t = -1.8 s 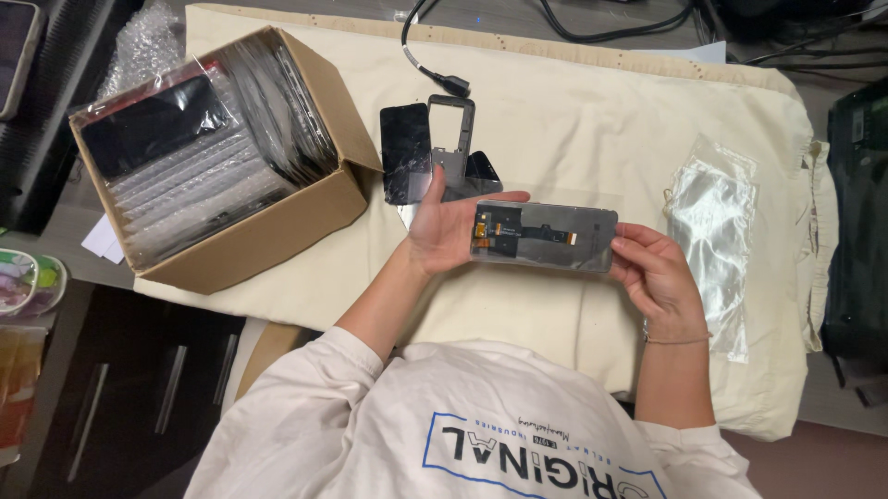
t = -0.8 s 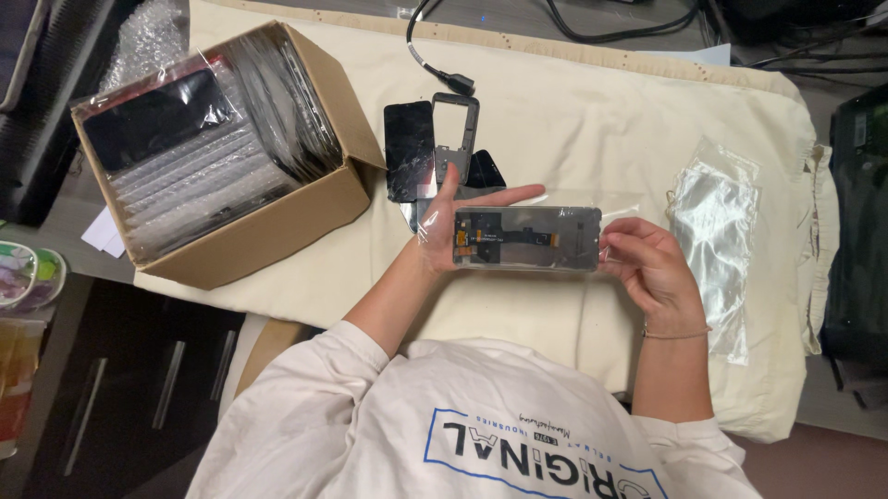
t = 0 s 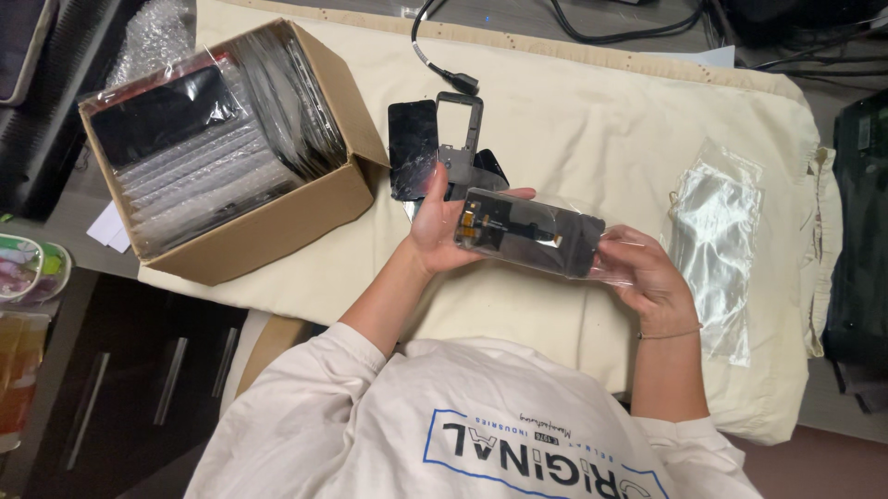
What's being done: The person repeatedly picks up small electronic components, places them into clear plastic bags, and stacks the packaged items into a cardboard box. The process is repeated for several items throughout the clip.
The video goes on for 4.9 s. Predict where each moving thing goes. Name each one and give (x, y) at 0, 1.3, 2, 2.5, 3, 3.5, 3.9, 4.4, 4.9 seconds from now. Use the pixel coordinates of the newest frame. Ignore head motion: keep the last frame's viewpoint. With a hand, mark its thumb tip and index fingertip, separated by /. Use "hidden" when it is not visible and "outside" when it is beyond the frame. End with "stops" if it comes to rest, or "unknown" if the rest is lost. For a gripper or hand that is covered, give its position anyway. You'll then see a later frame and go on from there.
black phone screen with gray back: (530, 233) (524, 214) (539, 190) (552, 196) (550, 200) (554, 202) (546, 194) (537, 195) (570, 204)
clear plastic bag: (538, 236) (547, 213) (557, 163) (585, 171) (579, 173) (571, 177) (572, 168) (563, 155) (584, 194)
left hand: (436, 160)/(530, 192) (480, 194)/(497, 192) (533, 193)/(500, 121) (553, 169)/(566, 159) (544, 168)/(557, 158) (532, 177)/(539, 166) (527, 161)/(535, 147) (514, 151)/(496, 101) (571, 191)/(589, 179)
right hand: (599, 244)/(599, 238) (645, 206)/(645, 209) (617, 162)/(601, 180) (600, 183)/(609, 168) (628, 165)/(636, 157) (598, 193)/(617, 148) (593, 183)/(601, 171) (602, 172)/(628, 150) (618, 179)/(646, 155)

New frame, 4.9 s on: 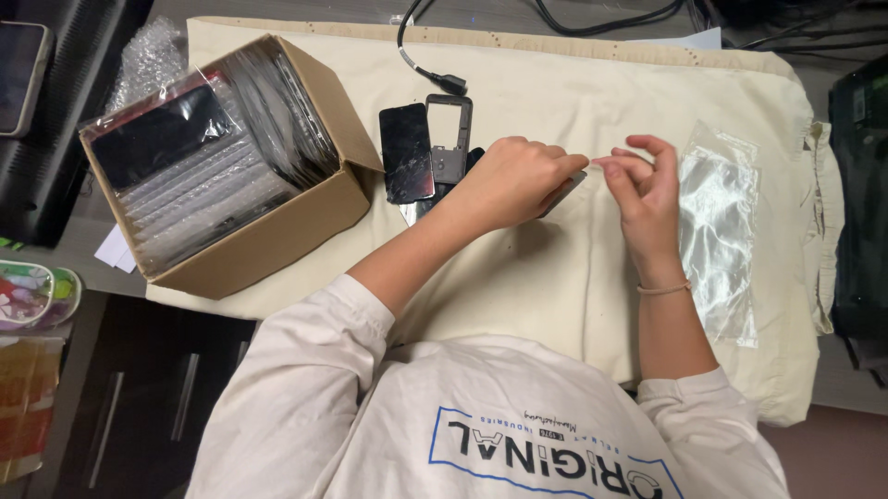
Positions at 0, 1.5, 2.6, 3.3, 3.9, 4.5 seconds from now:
black phone screen with gray back: (562, 194) (521, 202) (554, 180) (458, 215) (202, 197) (185, 184)
clear plastic bag: (574, 183) (522, 205) (553, 177) (455, 208) (198, 191) (183, 180)
left hand: (561, 181)/(579, 167) (501, 174)/(505, 161) (477, 164)/(479, 165) (344, 197)/(369, 201) (142, 231)/(130, 219) (116, 212)/(126, 215)
right hand: (608, 166)/(634, 140) (559, 195)/(573, 165) (635, 146)/(623, 150) (523, 131)/(523, 140) (223, 113)/(226, 117) (211, 121)/(212, 129)

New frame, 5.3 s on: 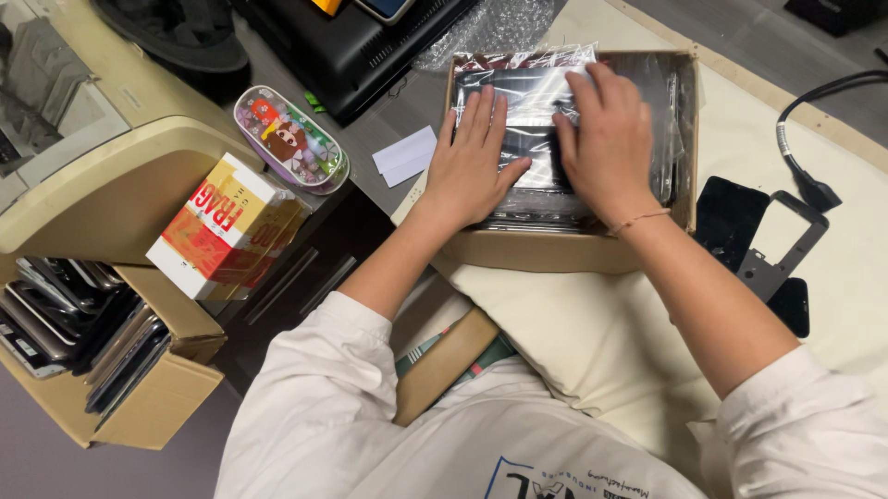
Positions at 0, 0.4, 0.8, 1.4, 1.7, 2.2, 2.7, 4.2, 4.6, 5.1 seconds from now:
black phone screen with dark back: (784, 308) (784, 308) (784, 308) (784, 308) (784, 308) (784, 308) (784, 308) (796, 342) outside outside
clear plastic bag: hidden hidden hidden hidden outside outside (866, 471) (801, 465) (801, 465) (805, 458)
left hand: (529, 158)/(503, 97) (522, 137)/(517, 83) (524, 141)/(518, 90) (542, 145)/(528, 83) (781, 377)/(825, 329) outside (803, 410)/(809, 392) (713, 353)/(686, 315) (803, 419)/(801, 417) (788, 445)/(801, 431)
right hand: (559, 114)/(571, 77) (529, 123)/(534, 74) (530, 128)/(537, 83) (783, 362)/(811, 317) outside outside outside/(876, 478) (804, 334)/(813, 326) outside outside

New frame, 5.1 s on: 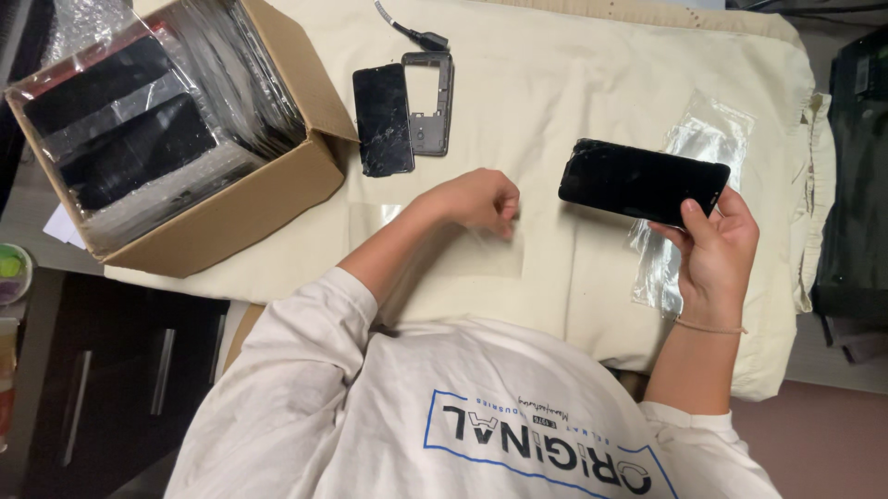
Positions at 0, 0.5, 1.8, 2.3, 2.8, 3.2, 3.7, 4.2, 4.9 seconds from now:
black phone screen with dark back: (644, 184) (618, 190) (585, 210) (539, 218) (547, 217) (572, 203) (588, 195) (598, 194) (595, 193)
clear plastic bag: (444, 238) (460, 230) (471, 220) (482, 223) (468, 220) (508, 202) (494, 167) (523, 151) (506, 148)
left hand: (503, 236)/(498, 220) (520, 198)/(523, 207) (527, 186)/(532, 182) (549, 186)/(556, 186) (527, 213)/(536, 203) (529, 198)/(544, 193) (564, 228)/(564, 198) (547, 188)/(545, 184) (551, 191)/(545, 188)
right hand: (684, 200)/(693, 181) (659, 204)/(671, 185) (626, 217)/(641, 198) (583, 219)/(590, 202) (590, 220)/(598, 208) (603, 221)/(637, 201) (617, 192)/(644, 173) (627, 192)/(658, 169) (621, 190)/(652, 170)

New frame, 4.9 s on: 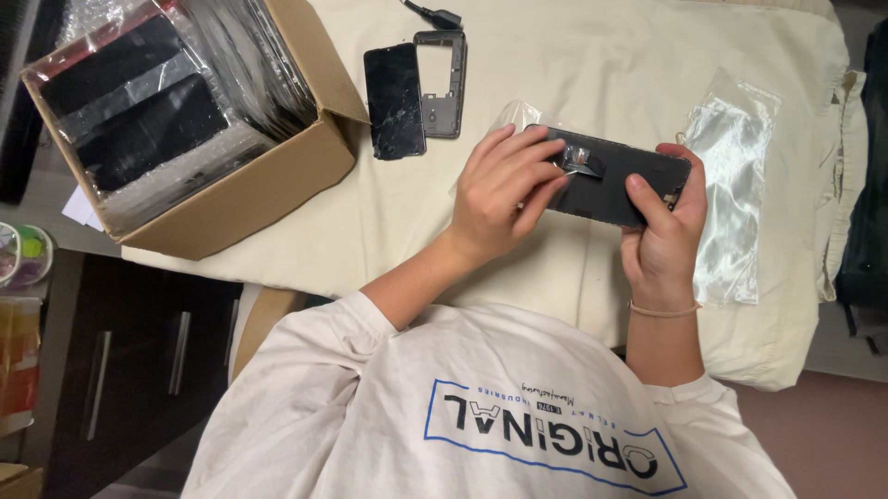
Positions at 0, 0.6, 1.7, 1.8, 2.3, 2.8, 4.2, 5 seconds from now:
black phone screen with dark back: (610, 179) (587, 158) (577, 159) (557, 181) (551, 170) (539, 164) (535, 133) (516, 148)
clear plastic bag: (519, 128) (538, 137) (580, 152) (574, 159) (575, 147) (563, 125) (535, 130) (515, 141)
left hand: (564, 176)/(559, 173) (558, 162)/(581, 144) (579, 121)/(608, 102) (581, 118)/(609, 105) (562, 109)/(595, 103) (528, 159)/(516, 80) (495, 97)/(506, 96) (463, 109)/(476, 110)
right hand: (637, 176)/(670, 154) (688, 151)/(651, 129) (637, 123)/(653, 106) (640, 118)/(652, 105) (620, 142)/(653, 97) (579, 149)/(581, 140) (592, 141)/(593, 135) (602, 125)/(604, 123)

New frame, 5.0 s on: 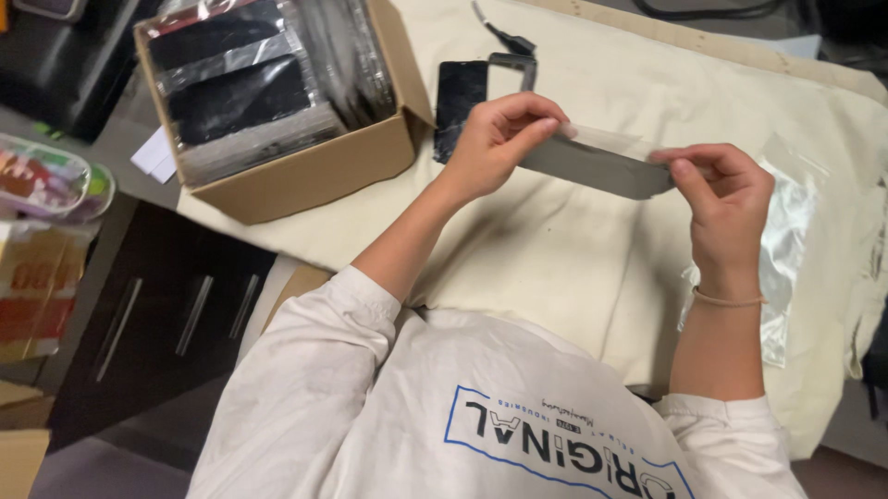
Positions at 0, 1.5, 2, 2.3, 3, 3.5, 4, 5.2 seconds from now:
black phone screen with dark back: (594, 166) (250, 129) stops
clear plastic bag: (594, 159) (248, 123) stops
clear plastic bag: hidden hidden hidden hidden hidden hidden (725, 254) (622, 253)
left hand: (553, 121)/(564, 125) (159, 100)/(137, 71) (241, 120)/(208, 72) (249, 126)/(215, 76) (226, 57)/(191, 9) (227, 64)/(192, 13) (435, 199)/(439, 198) (580, 202)/(587, 208)
right hand: (674, 160)/(676, 159) (274, 72)/(278, 75) (237, 111)/(227, 63) (240, 115)/(228, 66) (224, 56)/(233, 3) (219, 65)/(235, 13) (575, 198)/(583, 166) (644, 225)/(628, 233)

